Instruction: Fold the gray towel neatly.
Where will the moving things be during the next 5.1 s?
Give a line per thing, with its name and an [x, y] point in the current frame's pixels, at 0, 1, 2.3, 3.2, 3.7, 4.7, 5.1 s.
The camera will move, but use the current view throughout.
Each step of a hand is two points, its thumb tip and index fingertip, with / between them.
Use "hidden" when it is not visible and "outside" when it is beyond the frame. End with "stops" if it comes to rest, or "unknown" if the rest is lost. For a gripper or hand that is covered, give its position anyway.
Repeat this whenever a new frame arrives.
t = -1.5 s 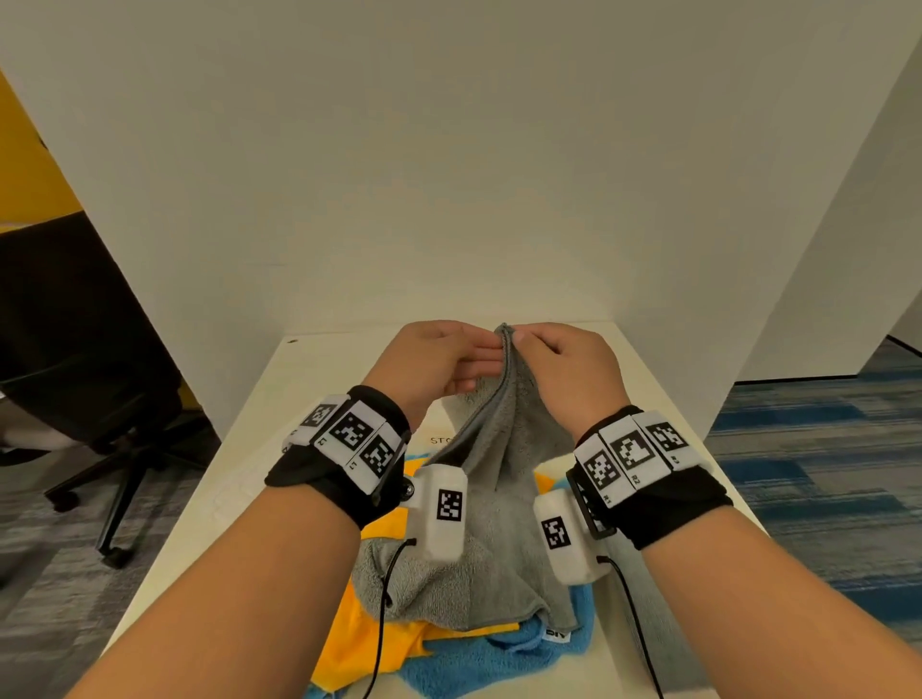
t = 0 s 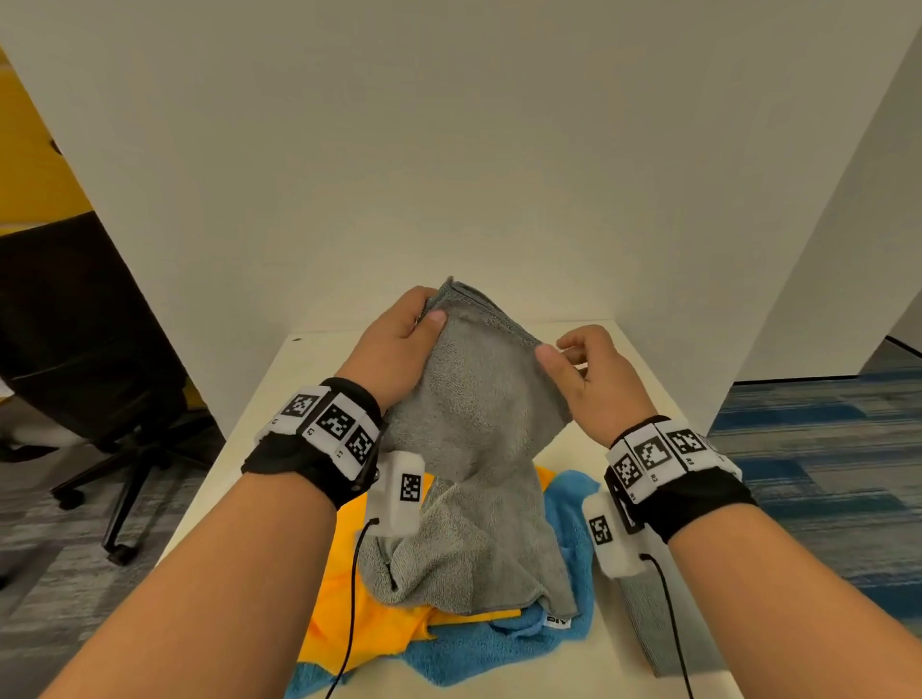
gray towel: [475, 378] [460, 323] [455, 382] [453, 416] [456, 417] [629, 458] [686, 517]
left hand: [441, 306]/[453, 313] [402, 236]/[419, 238] [464, 309]/[473, 315] [436, 396]/[436, 361] [426, 361]/[423, 355] [563, 415]/[544, 428] [646, 494]/[616, 458]
right hand: [542, 346]/[556, 348] [527, 418]/[519, 416] [492, 384]/[498, 351] [489, 345]/[506, 364] [513, 386]/[539, 389] [693, 390]/[697, 408] [745, 465]/[746, 491]

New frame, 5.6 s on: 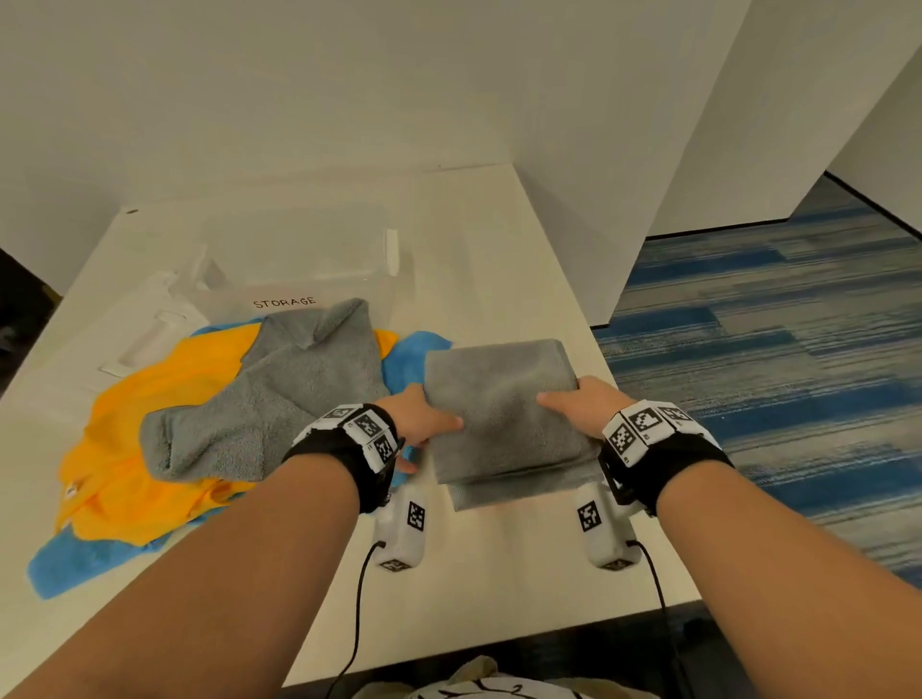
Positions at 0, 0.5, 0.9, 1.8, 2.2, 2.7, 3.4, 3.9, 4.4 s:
gray towel: [504, 411] [510, 414] [479, 424] stops
gray towel: [277, 396] [277, 396] [277, 396] [277, 396] [277, 396] [244, 404] [198, 389] [85, 301] [133, 271]
left hand: [468, 423]/[446, 404] [463, 446]/[452, 438] [473, 428]/[454, 374] [354, 368]/[351, 351] [269, 377]/[273, 351] [257, 382]/[268, 357] [242, 301]/[252, 281] [175, 132]/[174, 151] [149, 168]/[143, 190]
right hand: [540, 393]/[560, 392] [564, 411]/[599, 433] [524, 386]/[530, 352] [444, 368]/[464, 362] [326, 354]/[336, 337] [317, 344]/[315, 332] [227, 252]/[248, 256] [250, 84]/[266, 98] [358, 4]/[373, 23]

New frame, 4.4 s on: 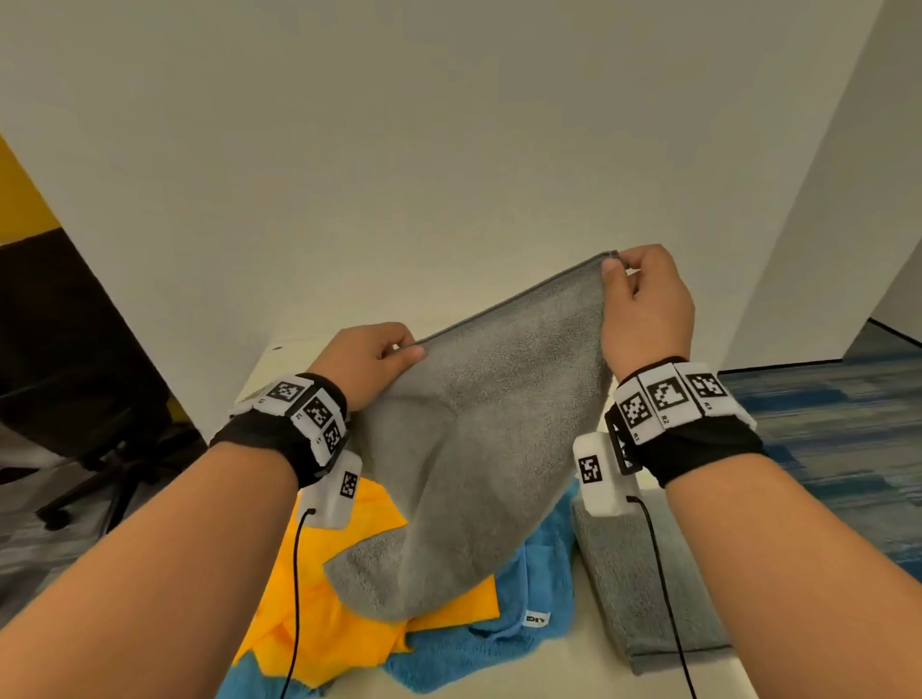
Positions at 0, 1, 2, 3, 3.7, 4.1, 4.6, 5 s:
gray towel: [475, 432] [458, 471] [481, 430] [506, 450] [462, 394] [430, 362] [456, 391] [481, 432]
left hand: [419, 343]/[407, 357] [431, 337]/[443, 297] [343, 353]/[371, 351] [493, 308]/[505, 274] [378, 228]/[384, 232] [262, 186]/[273, 195] [375, 271]/[370, 280] [486, 340]/[477, 336]
right hand: [614, 256]/[612, 262] [478, 354]/[473, 336] [622, 279]/[651, 254] [502, 319]/[521, 265] [513, 336]/[508, 340] [593, 279]/[600, 301] [557, 290]/[563, 287] [486, 327]/[501, 319]

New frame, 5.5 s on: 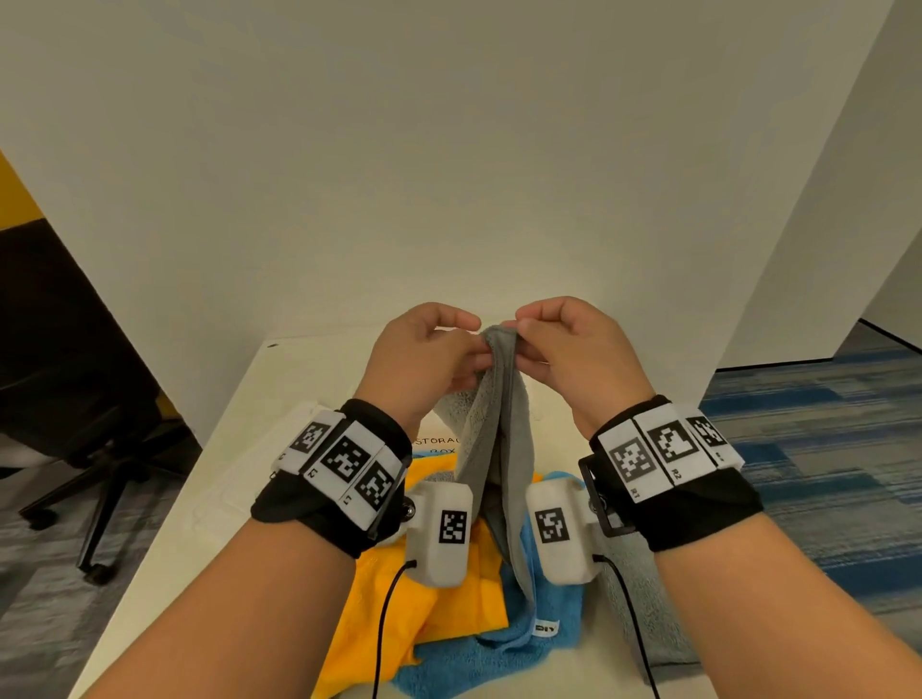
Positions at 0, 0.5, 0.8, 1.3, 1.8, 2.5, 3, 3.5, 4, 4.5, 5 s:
gray towel: [498, 440] [489, 444] [479, 422] [462, 409] [450, 393] [434, 381] [444, 388] [432, 367] [433, 374] [449, 381] [455, 386]
left hand: [477, 339]/[480, 327] [495, 338]/[487, 312] [486, 301]/[477, 307] [480, 260]/[484, 256] [423, 218]/[431, 211] [329, 224]/[334, 226] [292, 263]/[297, 268] [365, 187]/[372, 189] [325, 192]/[334, 192] [297, 271]/[296, 270] [287, 284]/[291, 284]
right hand: [520, 326]/[517, 318] [508, 327]/[513, 315] [508, 316]/[508, 311] [468, 347]/[472, 349] [492, 438]/[523, 458] [557, 436]/[588, 454] [586, 399]/[572, 395] [510, 451]/[533, 452] [563, 418]/[562, 429] [630, 366]/[626, 369] [634, 354]/[640, 341]

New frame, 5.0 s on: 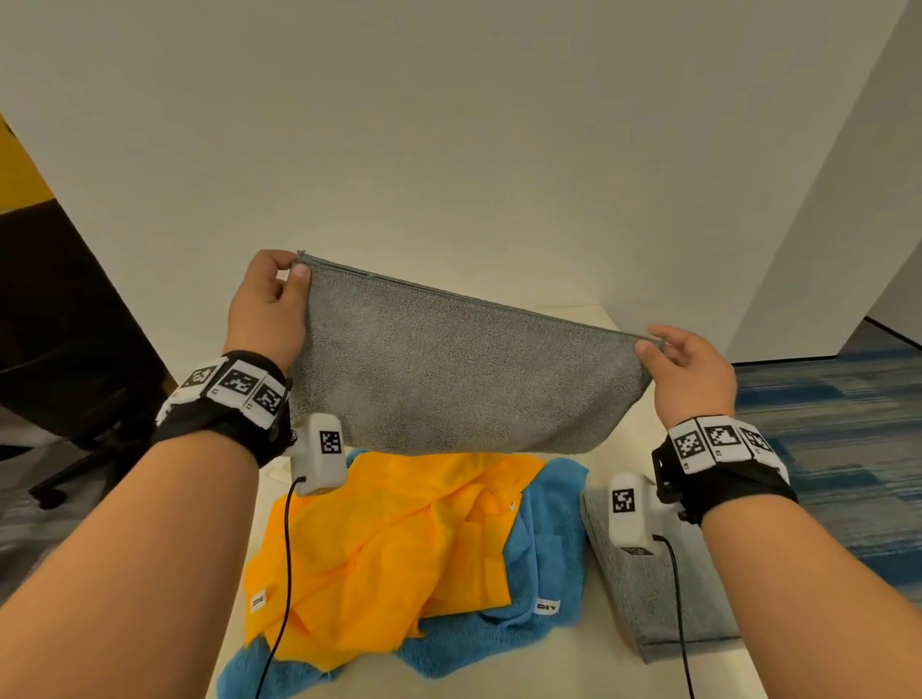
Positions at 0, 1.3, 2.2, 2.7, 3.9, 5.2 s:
gray towel: [464, 368] [483, 397] [516, 433] [511, 434] [490, 433] [469, 431]
left hand: [300, 263]/[303, 264] [326, 294]/[333, 317] [500, 333]/[496, 344] [506, 328]/[501, 345] [492, 357]/[485, 352] [490, 340]/[482, 350]
right hand: [641, 339]/[647, 327] [649, 329]/[654, 333] [517, 328]/[523, 325] [506, 336]/[503, 327] [501, 362]/[506, 327] [499, 340]/[504, 365]

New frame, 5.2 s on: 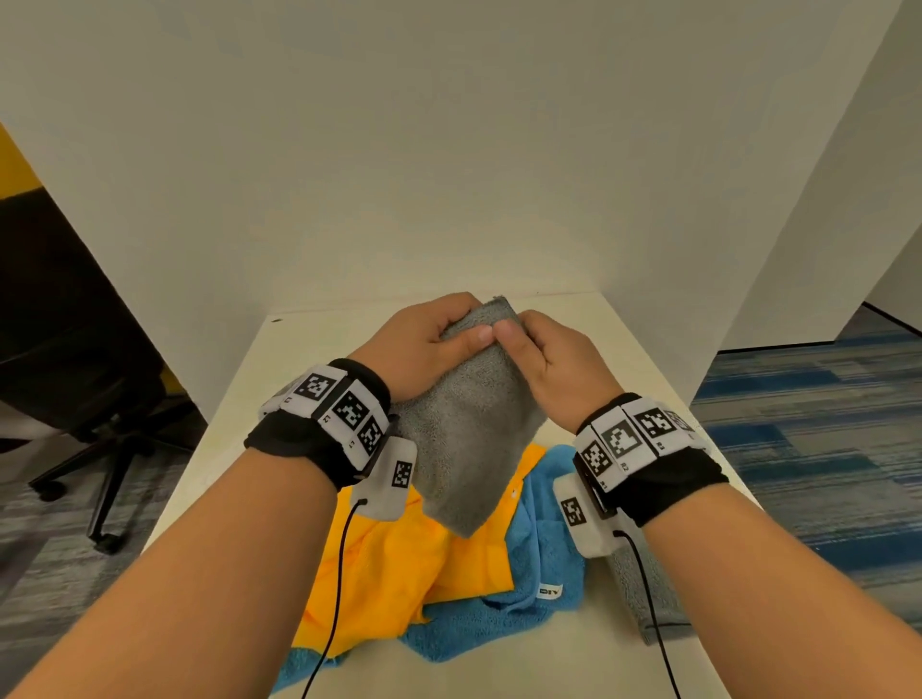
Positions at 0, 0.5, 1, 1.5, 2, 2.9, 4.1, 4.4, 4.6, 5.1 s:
gray towel: [473, 418] [502, 393] [448, 359] [446, 348] [431, 370] [433, 366] [490, 440] [488, 443] [490, 457] [616, 465]
left hand: [493, 326]/[484, 336] [482, 356]/[476, 363] [433, 289]/[437, 310] [409, 282]/[411, 299] [415, 306]/[406, 315] [438, 317]/[426, 320] [444, 377]/[438, 374] [471, 368]/[475, 363] [517, 398]/[527, 389] [626, 456]/[616, 402]
right hand: [503, 325]/[507, 351] [555, 295]/[567, 328] [522, 368]/[516, 438] [523, 359]/[543, 406] [468, 378]/[489, 347] [508, 457]/[513, 398] [559, 380]/[564, 407] [578, 387]/[589, 386] [555, 392]/[557, 368] [637, 396]/[651, 418]

